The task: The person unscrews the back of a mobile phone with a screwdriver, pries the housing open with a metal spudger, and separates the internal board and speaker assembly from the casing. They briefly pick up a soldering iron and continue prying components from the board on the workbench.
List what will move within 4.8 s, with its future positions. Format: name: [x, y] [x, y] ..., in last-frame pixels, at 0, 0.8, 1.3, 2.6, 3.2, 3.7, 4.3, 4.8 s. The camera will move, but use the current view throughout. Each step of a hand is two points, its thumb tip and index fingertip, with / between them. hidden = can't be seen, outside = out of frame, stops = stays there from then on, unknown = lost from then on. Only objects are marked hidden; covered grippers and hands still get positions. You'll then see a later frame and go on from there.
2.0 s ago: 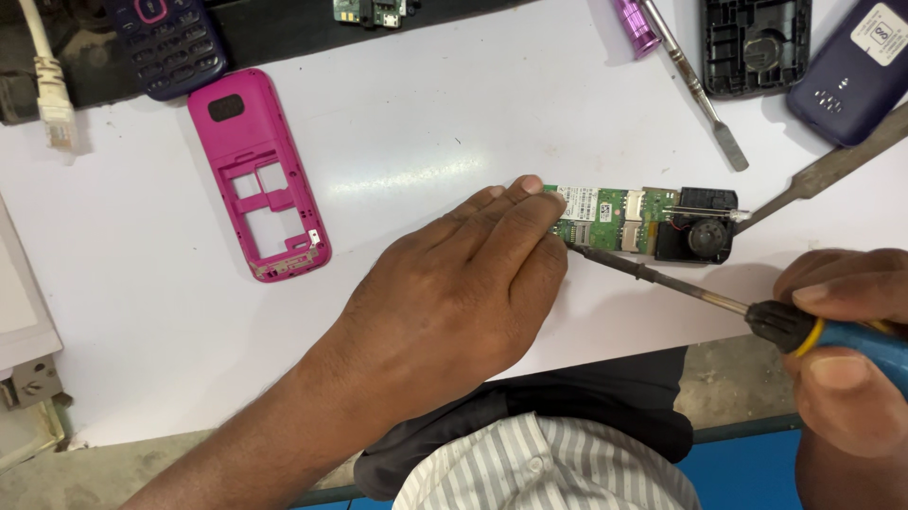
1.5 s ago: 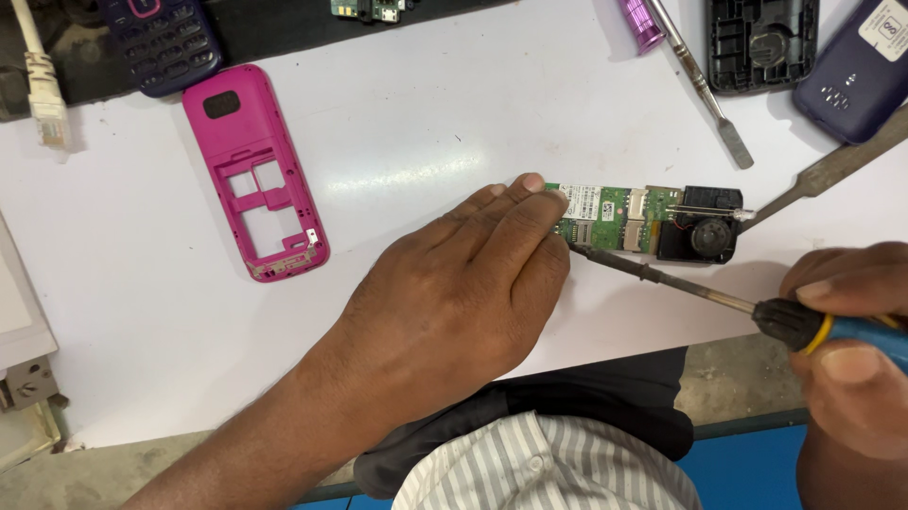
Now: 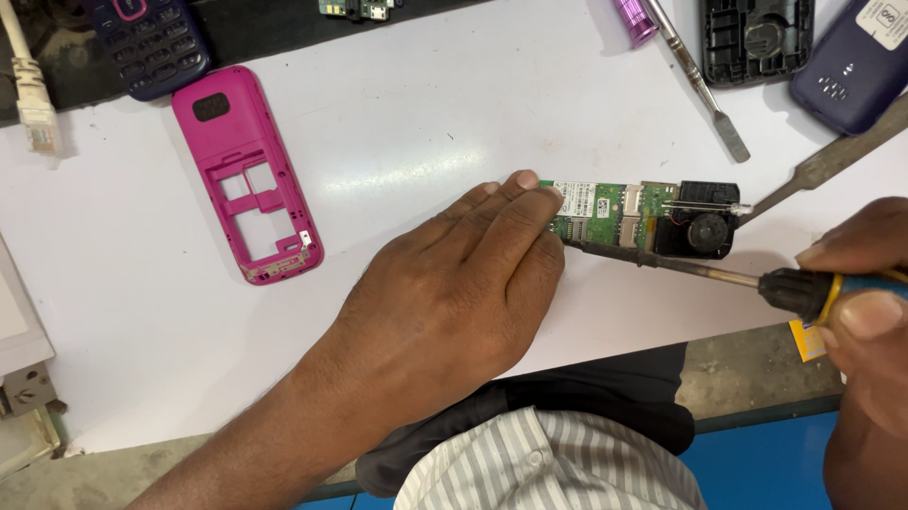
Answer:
soldering iron with blue and yellow handle: [782, 288] [786, 258] [777, 306] [771, 302] [777, 260] [776, 266] [868, 268] outside
right hand: [833, 292]/[823, 278] [839, 255]/[811, 222] [816, 316]/[801, 280] [826, 301]/[805, 274] [851, 239]/[812, 237] [847, 248]/[806, 241] [906, 273]/[877, 260] outside

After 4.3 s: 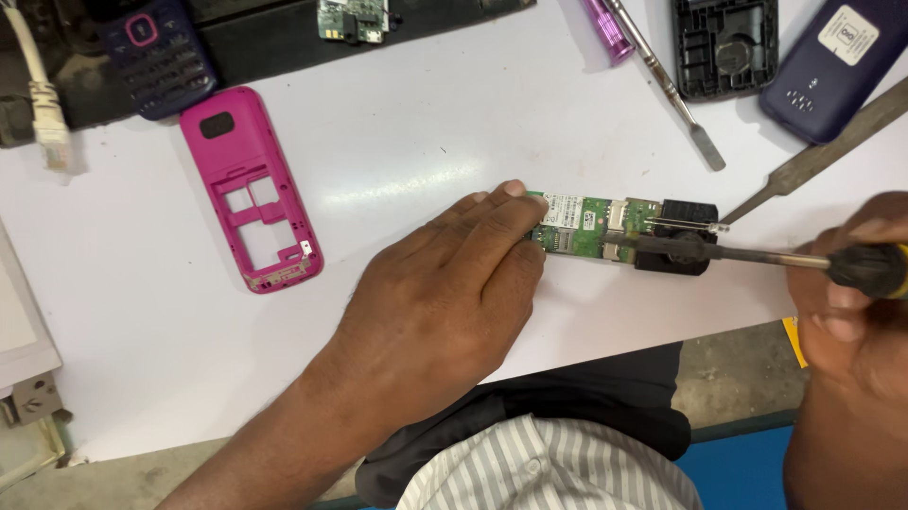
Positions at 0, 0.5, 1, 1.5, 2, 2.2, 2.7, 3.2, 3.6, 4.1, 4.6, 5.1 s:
soldering iron with blue and yellow handle: [848, 266] outside outside outside outside outside [840, 275] [784, 309] [769, 315] [764, 319] [772, 321] [774, 319]
green phone circuit board with black speaker: [607, 228] [607, 226] [612, 220] [624, 213] [626, 208] [624, 208] [641, 202] [636, 202] [638, 202] [642, 200] [637, 197] [631, 201]
left hand: [529, 256]/[514, 255] [526, 273]/[522, 251] [526, 268]/[524, 245] [540, 260]/[540, 225] [521, 256]/[543, 199] [525, 232]/[550, 193] [545, 243]/[557, 214] [547, 244]/[546, 227] [555, 250]/[550, 230] [543, 252]/[557, 209] [549, 256]/[558, 189] [550, 194]/[563, 162]
right hand: [884, 270]/[856, 258] outside outside outside outside outside [878, 276]/[845, 269] [836, 343]/[822, 273] [805, 335]/[815, 292] [791, 347]/[810, 296] [788, 345]/[810, 301] [825, 345]/[807, 288]

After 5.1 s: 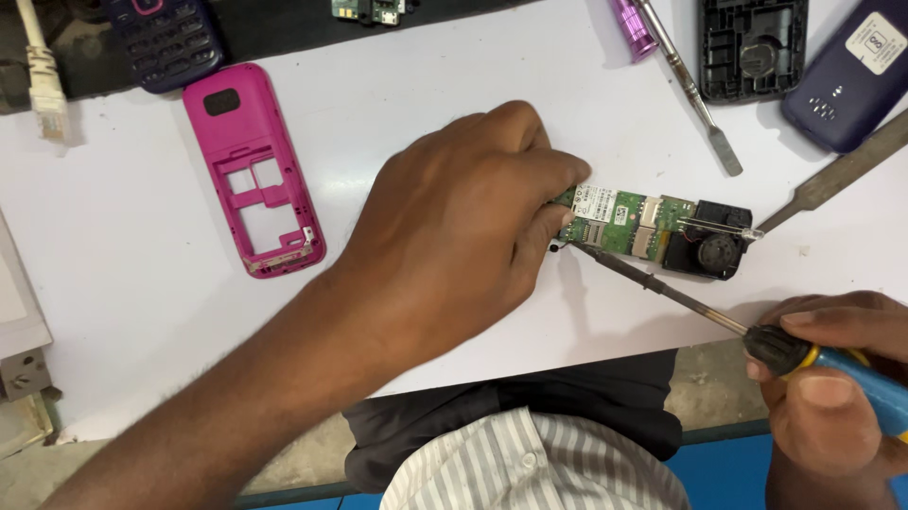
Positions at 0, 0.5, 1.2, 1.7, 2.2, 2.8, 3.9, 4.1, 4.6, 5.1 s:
soldering iron with blue and yellow handle: [766, 344] [779, 344] [811, 315] [769, 308] [770, 314] [767, 314] [762, 316] [760, 315] [763, 316] [773, 297]
green phone circuit board with black speaker: [634, 227] [618, 218] [611, 202] stops
left hand: [555, 214]/[569, 183] [549, 237]/[545, 201] [539, 210]/[539, 177] [543, 230]/[546, 183] stops
right hand: [814, 375]/[800, 315] [817, 348]/[819, 318] [875, 326]/[843, 295] [827, 312]/[807, 282] [824, 322]/[806, 291] [817, 311]/[804, 286] [792, 331]/[791, 292] [788, 332]/[788, 293] [787, 332]/[787, 290] [809, 302]/[796, 280]

